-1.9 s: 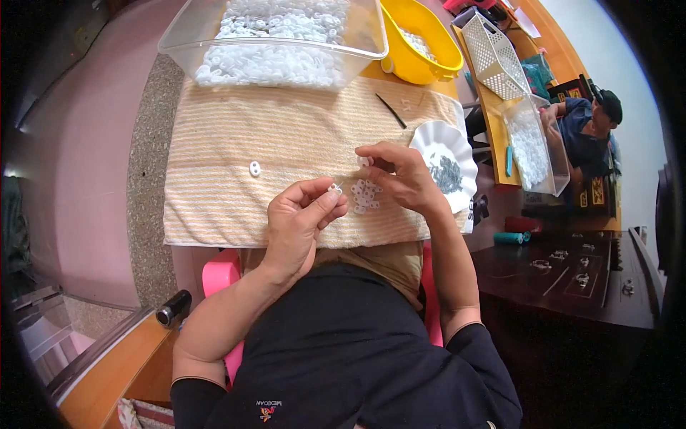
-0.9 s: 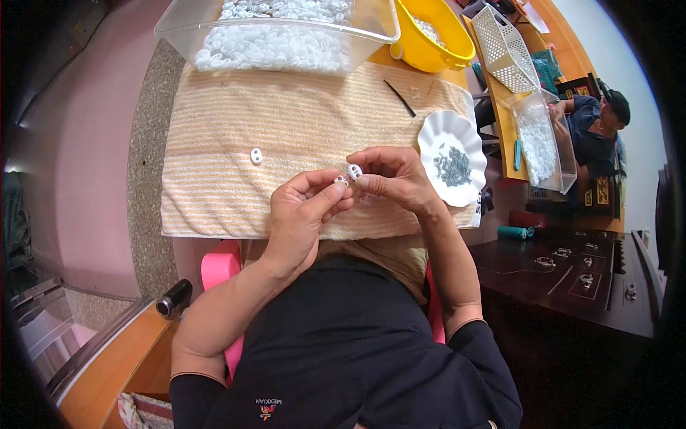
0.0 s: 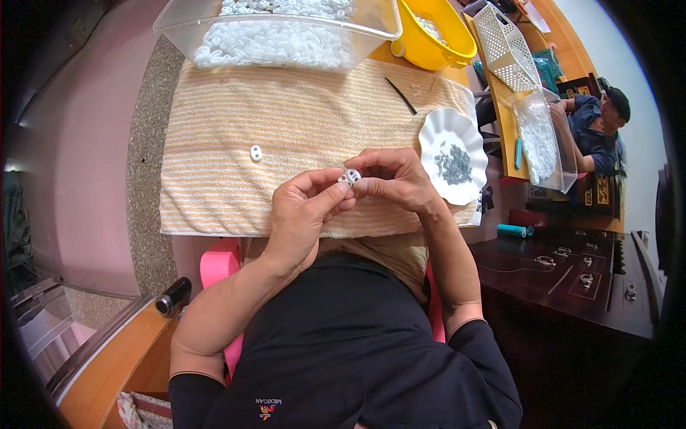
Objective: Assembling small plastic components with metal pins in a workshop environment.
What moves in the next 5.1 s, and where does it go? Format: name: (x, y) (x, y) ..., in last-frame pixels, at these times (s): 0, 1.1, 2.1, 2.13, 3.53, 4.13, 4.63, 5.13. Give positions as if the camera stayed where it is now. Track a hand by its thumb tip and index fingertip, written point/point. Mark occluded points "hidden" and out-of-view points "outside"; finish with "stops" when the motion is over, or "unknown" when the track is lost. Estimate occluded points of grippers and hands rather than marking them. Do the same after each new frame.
white oval cord-lock shell: (353, 176) (354, 175) (356, 189) (356, 189) (357, 182) (360, 183) (456, 39) hidden
left hand: (343, 184)/(344, 173) (342, 182)/(343, 174) (350, 189)/(333, 195) (350, 190)/(333, 195) (338, 172)/(344, 175) (342, 176)/(346, 179) (343, 179)/(344, 181) (367, 205)/(363, 202)
right hand: (359, 185)/(346, 166) (360, 185)/(348, 167) (364, 199)/(350, 177) (364, 201)/(350, 178) (359, 197)/(353, 171) (364, 190)/(359, 174) (460, 49)/(463, 39) (301, 147)/(294, 137)

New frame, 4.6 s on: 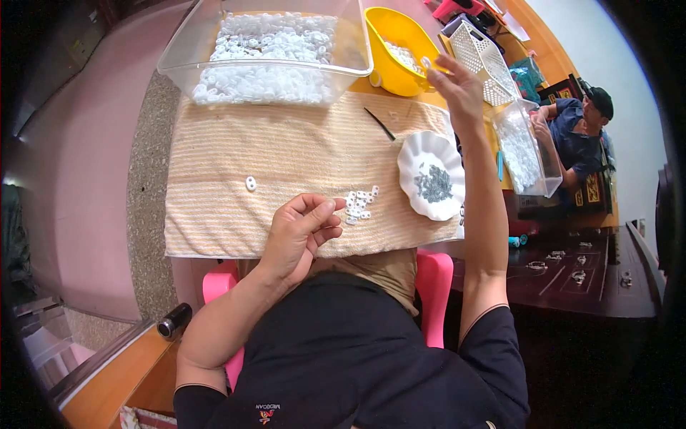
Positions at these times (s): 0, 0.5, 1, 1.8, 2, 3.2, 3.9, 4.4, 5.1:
left hand: (327, 203)/(328, 205) (349, 224)/(346, 222) (348, 228)/(343, 225) (319, 200)/(316, 201) (319, 198)/(316, 200) (343, 218)/(343, 203) (335, 215)/(334, 200) stops
right hand: (429, 73)/(433, 62) (289, 176)/(283, 168) (274, 183)/(266, 176) (351, 202)/(348, 193) (350, 204)/(350, 196) (343, 202)/(343, 200) (431, 163)/(430, 154) (432, 164)/(420, 158) (427, 164)/(421, 158)

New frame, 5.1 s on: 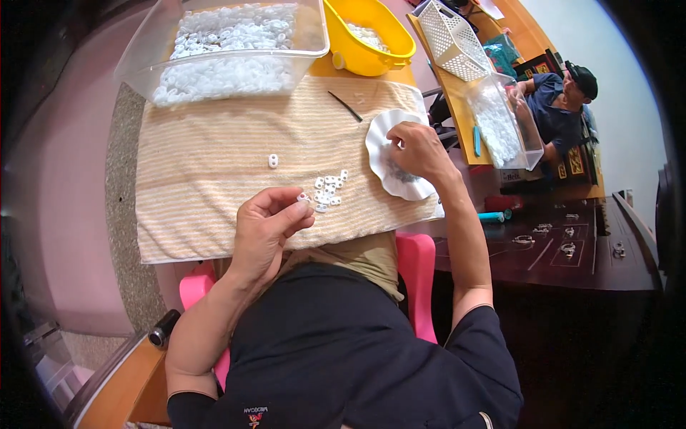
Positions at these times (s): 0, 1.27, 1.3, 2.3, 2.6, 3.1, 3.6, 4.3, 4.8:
white two-hole plastic insert: (303, 198) (307, 198) (307, 198) (306, 201) (306, 202) (307, 201) (307, 198) (285, 185) (278, 182)
small metal spring pin: hidden (312, 194) (312, 194) (312, 197) (310, 199) (311, 197) (313, 197) (291, 183) (284, 178)
left hand: (301, 204)/(299, 192) (302, 203)/(305, 193) (302, 203)/(305, 193) (305, 204)/(307, 195) (306, 206)/(308, 197) (306, 207)/(307, 196) (304, 204)/(305, 193) (282, 191)/(282, 181) (274, 188)/(273, 177)
right hand: (399, 144)/(392, 138) (320, 197)/(316, 196) (320, 196)/(316, 196) (318, 198)/(317, 200) (314, 199)/(317, 202) (318, 198)/(317, 203) (326, 195)/(318, 188) (328, 160)/(325, 152) (287, 167)/(281, 157)

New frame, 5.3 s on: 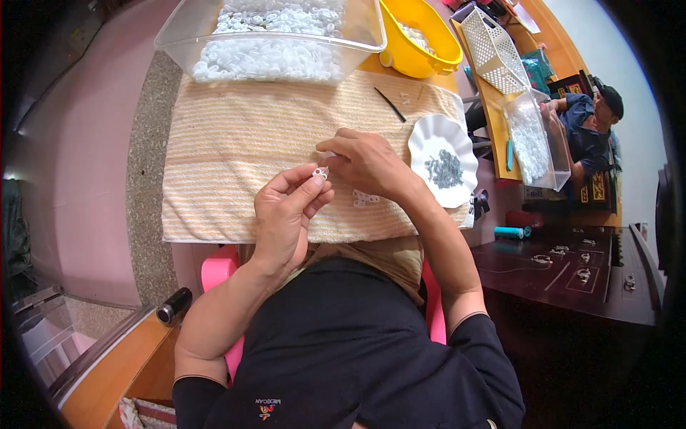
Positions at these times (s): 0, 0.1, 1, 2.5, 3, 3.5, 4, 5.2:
white oval cord-lock shell: (330, 153) (333, 152) (351, 151) (345, 178) (344, 183) (345, 184) (347, 184) (352, 198)
white two-hole plastic insert: (320, 173) (319, 173) (325, 178) hidden (336, 185) (338, 186) (341, 187) (347, 196)
right hand: (331, 163)/(328, 150) (336, 162)/(331, 146) (352, 156)/(348, 145) (350, 186)/(338, 169) (350, 191)/(336, 173) (353, 192)/(338, 174) (353, 192)/(339, 174) (355, 209)/(343, 190)

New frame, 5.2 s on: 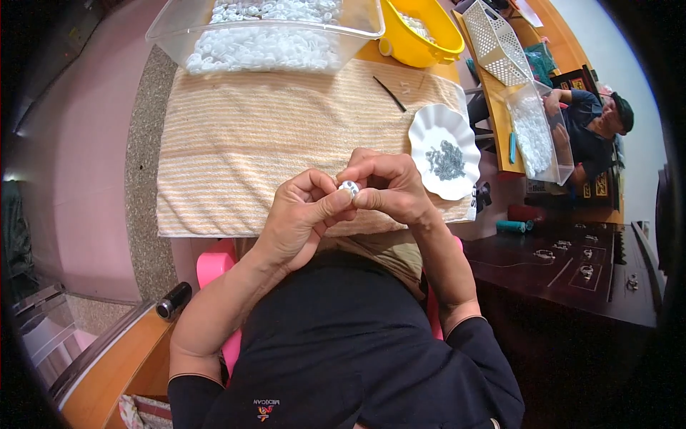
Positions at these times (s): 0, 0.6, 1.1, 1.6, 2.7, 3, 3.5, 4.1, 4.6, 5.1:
white oval cord-lock shell: (349, 190) (358, 179) (442, 39) hidden hidden hidden hidden hidden hidden hidden
small metal spring pin: hidden hidden hidden hidden hidden hidden hidden hidden (414, 146) (357, 176)
left hand: (343, 193)/(335, 194) (343, 185)/(339, 187) (338, 181)/(334, 186) (332, 175)/(329, 180) (340, 184)/(340, 178) (341, 187)/(342, 185) (340, 188)/(339, 183) stops
right hand: (354, 202)/(341, 182) (359, 189)/(355, 179) (444, 43)/(449, 35) (393, 165)/(386, 151) (352, 186)/(344, 173) (380, 184)/(377, 168) (441, 148)/(438, 138) (436, 149)/(435, 141) (421, 149)/(418, 143) (366, 177)/(360, 177)

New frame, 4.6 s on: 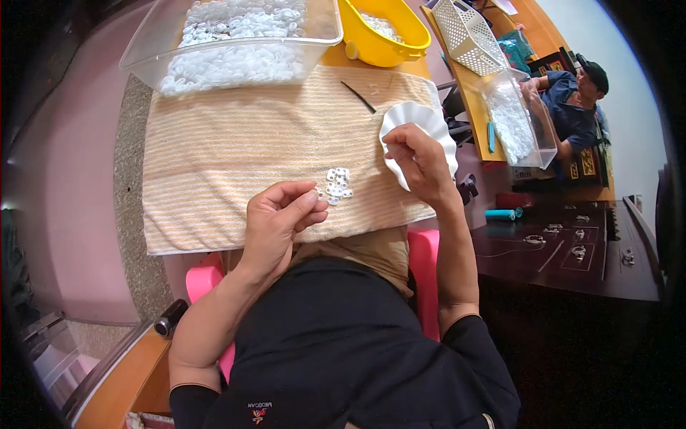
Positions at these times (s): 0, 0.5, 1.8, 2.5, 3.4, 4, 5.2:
white two-hole plastic insert: (319, 193) (320, 190) (320, 192) (318, 194) (319, 193) (319, 191) (296, 177)
small metal spring pin: (385, 146) (330, 181) (324, 189) (322, 191) hidden hidden hidden
left hand: (311, 194)/(313, 186) (312, 194)/(313, 184) (315, 197)/(316, 187) (315, 197)/(318, 189) (319, 202)/(322, 192) (315, 197)/(316, 186) (292, 183)/(291, 173)
right hand: (392, 148)/(389, 142) (338, 181)/(333, 181) (331, 188)/(329, 191) (328, 191)/(328, 196) (326, 192)/(326, 202) (341, 167)/(340, 170) (258, 67)/(241, 46)

